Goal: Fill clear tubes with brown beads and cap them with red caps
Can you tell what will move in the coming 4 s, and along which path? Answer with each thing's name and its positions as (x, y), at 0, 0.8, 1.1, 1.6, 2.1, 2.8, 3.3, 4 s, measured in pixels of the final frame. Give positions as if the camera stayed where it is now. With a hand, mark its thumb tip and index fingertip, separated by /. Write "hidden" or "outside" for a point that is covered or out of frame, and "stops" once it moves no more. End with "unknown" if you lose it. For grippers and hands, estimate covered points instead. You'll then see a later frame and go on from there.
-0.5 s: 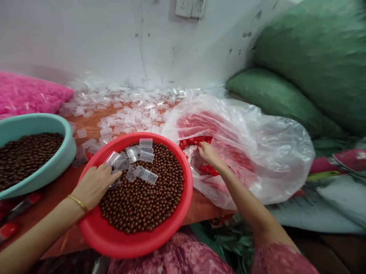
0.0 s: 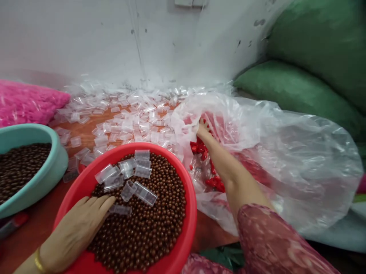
clear plastic tube: (120, 209) (137, 216) (136, 220) (138, 213) (140, 211) (144, 208) (142, 208) (138, 204)
red cap: hidden hidden hidden (191, 194) (180, 192) (163, 190) (147, 200) (149, 196)
large plastic bag of red caps: (254, 160) (240, 173) stops
left hand: (95, 213)/(117, 201) (121, 223)/(131, 221) (127, 224)/(120, 227) (134, 217)/(133, 215) (158, 204)/(160, 202) (152, 220)/(157, 203) (152, 221)/(155, 203) (151, 215)/(149, 206)
right hand: (189, 121)/(191, 120) (205, 181)/(202, 182) (205, 169)/(206, 170) (185, 201)/(183, 186) (174, 196)/(172, 179) (164, 193)/(157, 188) (150, 206)/(142, 195) (154, 199)/(141, 189)

